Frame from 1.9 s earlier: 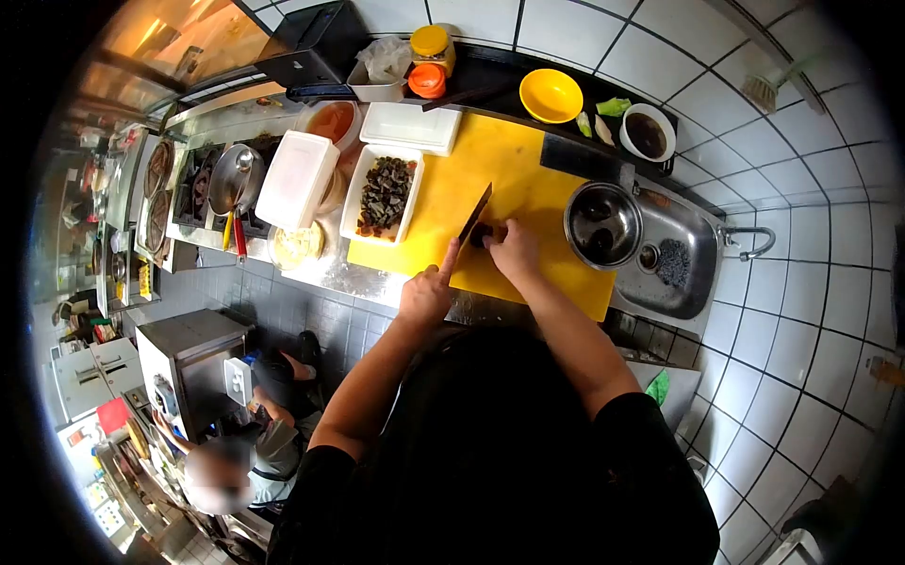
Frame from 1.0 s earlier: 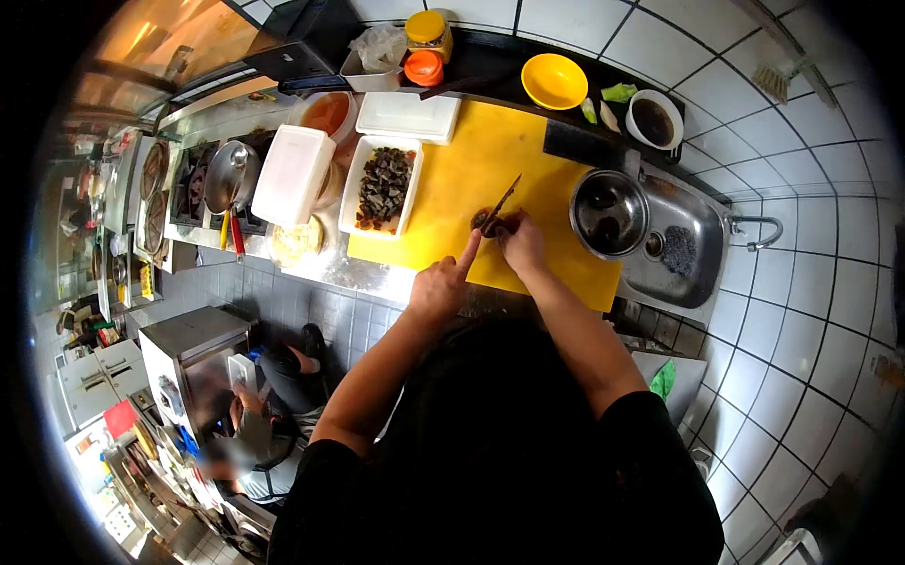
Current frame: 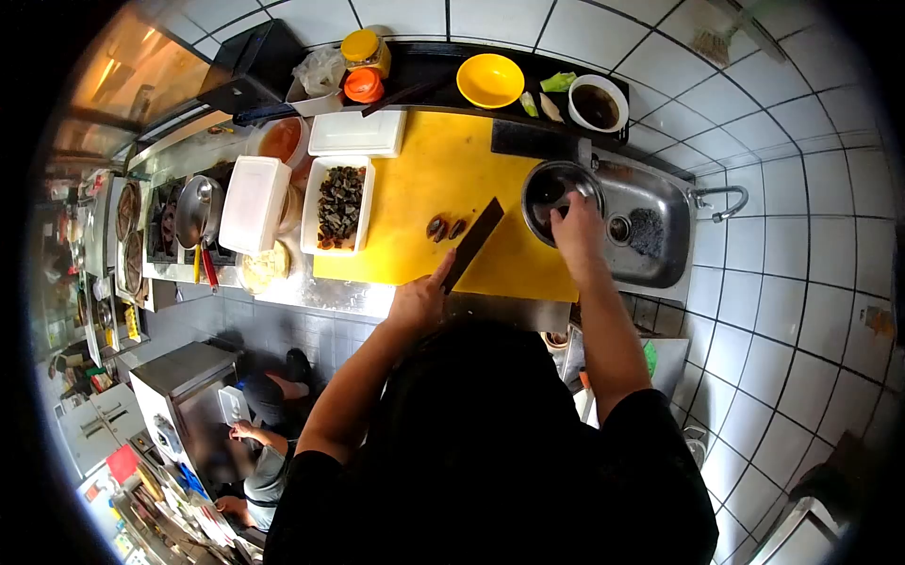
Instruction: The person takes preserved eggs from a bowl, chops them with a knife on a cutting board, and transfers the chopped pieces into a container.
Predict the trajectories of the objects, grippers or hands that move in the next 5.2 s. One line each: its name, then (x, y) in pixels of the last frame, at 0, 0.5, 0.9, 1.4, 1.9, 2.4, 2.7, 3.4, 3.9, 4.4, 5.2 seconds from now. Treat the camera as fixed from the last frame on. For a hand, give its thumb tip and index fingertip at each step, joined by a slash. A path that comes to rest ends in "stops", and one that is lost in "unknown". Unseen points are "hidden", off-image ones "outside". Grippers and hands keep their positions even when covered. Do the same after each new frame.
cleaver knife: (475, 240) (437, 225) (439, 214) (447, 209) (443, 222) (451, 219) (461, 218) (472, 226) (450, 215) stops
dark preserved egg: (561, 209) (555, 209) (494, 211) (461, 223) (464, 224) (468, 223) (471, 224) (449, 216) stops
left hand: (439, 290)/(447, 247) (417, 293)/(414, 243) (420, 293)/(421, 243) (418, 282)/(423, 234) (425, 282)/(415, 235) (435, 277)/(425, 228) (443, 278)/(436, 228) (444, 300)/(452, 249) (426, 296)/(431, 248) stops
right hand: (555, 209)/(568, 197) (549, 215)/(560, 201) (484, 216)/(492, 198) (463, 213)/(477, 205) (468, 220)/(478, 216) (474, 223)/(478, 222) (476, 225)/(483, 222) (485, 234)/(500, 206) (456, 219)/(464, 212) (461, 218)/(468, 214) (468, 229)/(472, 221)

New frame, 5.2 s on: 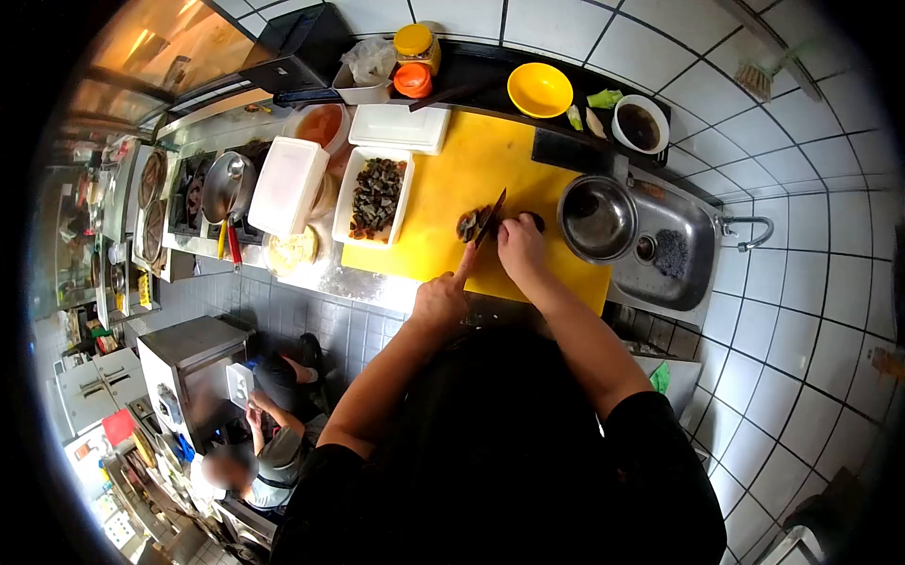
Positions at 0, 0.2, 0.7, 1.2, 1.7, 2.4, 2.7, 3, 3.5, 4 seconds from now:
cleaver knife: (491, 219) (492, 214) (515, 225) (513, 223) (522, 230) (501, 255) (493, 264) (472, 238) (431, 220) (433, 215)
dark preserved egg: (536, 222) (525, 220) (518, 232) (518, 237) (520, 238) (512, 236) (506, 227) (509, 231) hidden hidden
left hand: (458, 291)/(467, 243) (461, 293)/(468, 243) (468, 300)/(487, 254) (472, 295)/(486, 247) (479, 299)/(495, 254) (476, 303)/(497, 263) (478, 306)/(502, 271) (446, 306)/(452, 264) (414, 296)/(412, 257) (418, 289)/(415, 250)
right hand: (504, 234)/(508, 227) (527, 231)/(528, 212) (513, 233)/(523, 227) (519, 238)/(527, 231) (520, 241)/(526, 235) (530, 240)/(527, 237) (513, 236)/(516, 236) (527, 230)/(538, 201) (457, 229)/(493, 200) (465, 236)/(469, 206)

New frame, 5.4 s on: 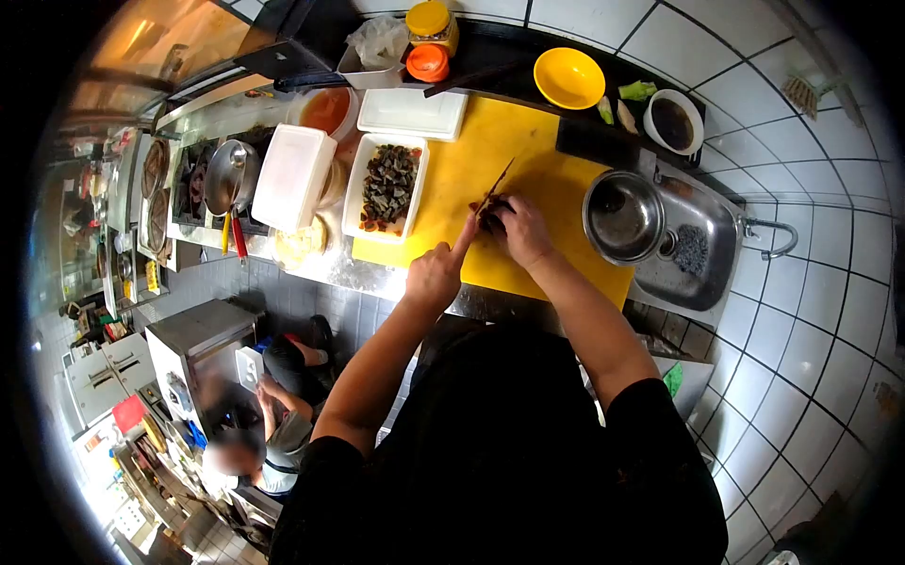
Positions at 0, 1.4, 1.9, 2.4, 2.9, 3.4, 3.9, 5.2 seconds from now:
cleaver knife: (495, 188) (518, 193) (521, 192) (526, 195) (527, 196) (534, 204) (540, 199) (543, 212)
left hand: (448, 262)/(471, 216) (463, 265)/(489, 219) (466, 264)/(493, 219) (467, 262)/(497, 221) (469, 264)/(499, 222) (478, 264)/(509, 225) (480, 266)/(511, 223) (498, 269)/(522, 221)
right hand: (496, 221)/(494, 211) (511, 225)/(512, 215) (519, 231)/(518, 217) (523, 237)/(521, 220) (530, 238)/(542, 214) (531, 249)/(535, 224) (538, 238)/(535, 223) (547, 241)/(545, 227)

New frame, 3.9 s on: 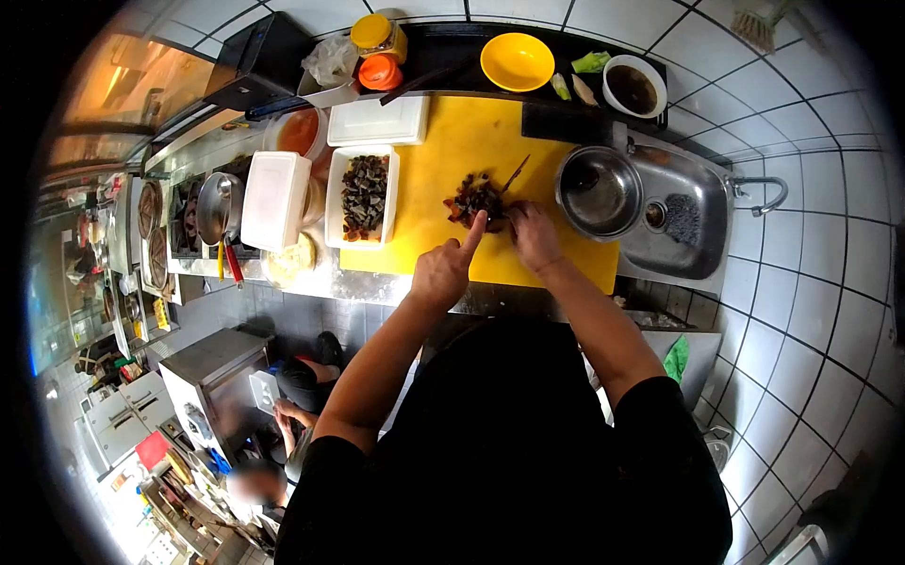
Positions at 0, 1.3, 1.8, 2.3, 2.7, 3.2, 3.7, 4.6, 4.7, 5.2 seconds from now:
cleaver knife: (506, 185) (512, 198) (501, 214) (442, 192) (428, 218) (470, 202) (340, 201) (350, 201) (389, 197) (484, 193)
pile of chopped preserved egg: (478, 203) (474, 200) (474, 200) (474, 200) (471, 199) (476, 197) (343, 196) (361, 197) stops
left hand: (457, 260)/(480, 213) (477, 260)/(492, 209) (459, 269)/(473, 238) (423, 255)/(424, 231) (430, 270)/(403, 236) (469, 254)/(448, 217) (363, 264)/(327, 230) (359, 270)/(349, 249) (388, 270)/(378, 246) (458, 267)/(460, 224)
right hand: (514, 225)/(509, 210) (524, 226)/(520, 213) (525, 244)/(516, 234) (495, 246)/(515, 196) (460, 219)/(487, 170) (466, 193)/(473, 168) (332, 192)/(326, 172) (453, 169)/(452, 160) (536, 159)/(537, 150) (579, 180)/(590, 165)

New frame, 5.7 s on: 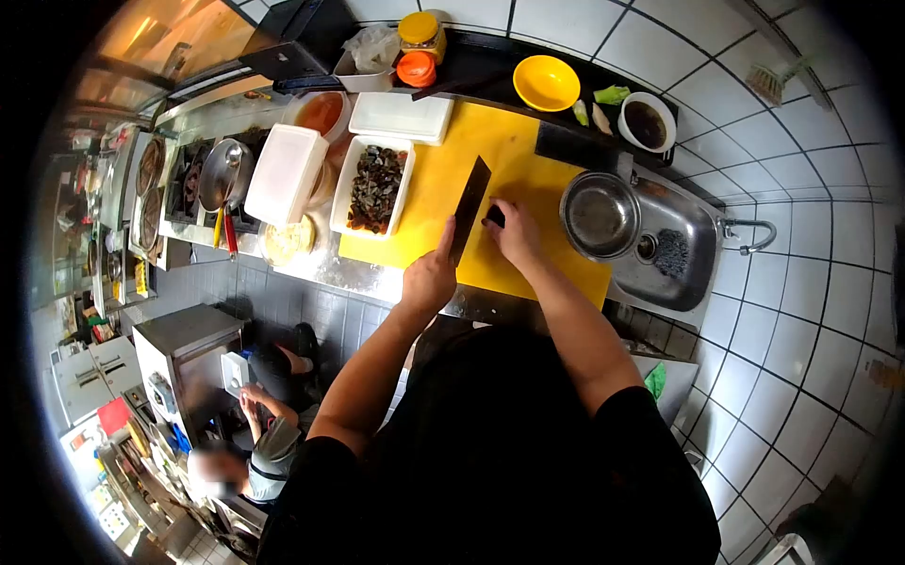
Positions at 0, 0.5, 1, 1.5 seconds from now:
cleaver knife: (470, 208) (474, 213) (486, 216) (494, 216)
left hand: (449, 261)/(446, 217) (454, 267)/(449, 221) (461, 269)/(460, 223) (465, 269)/(469, 222)
right hand: (486, 221)/(494, 199) (501, 216)/(508, 204) (506, 219)/(509, 205) (508, 221)/(511, 207)

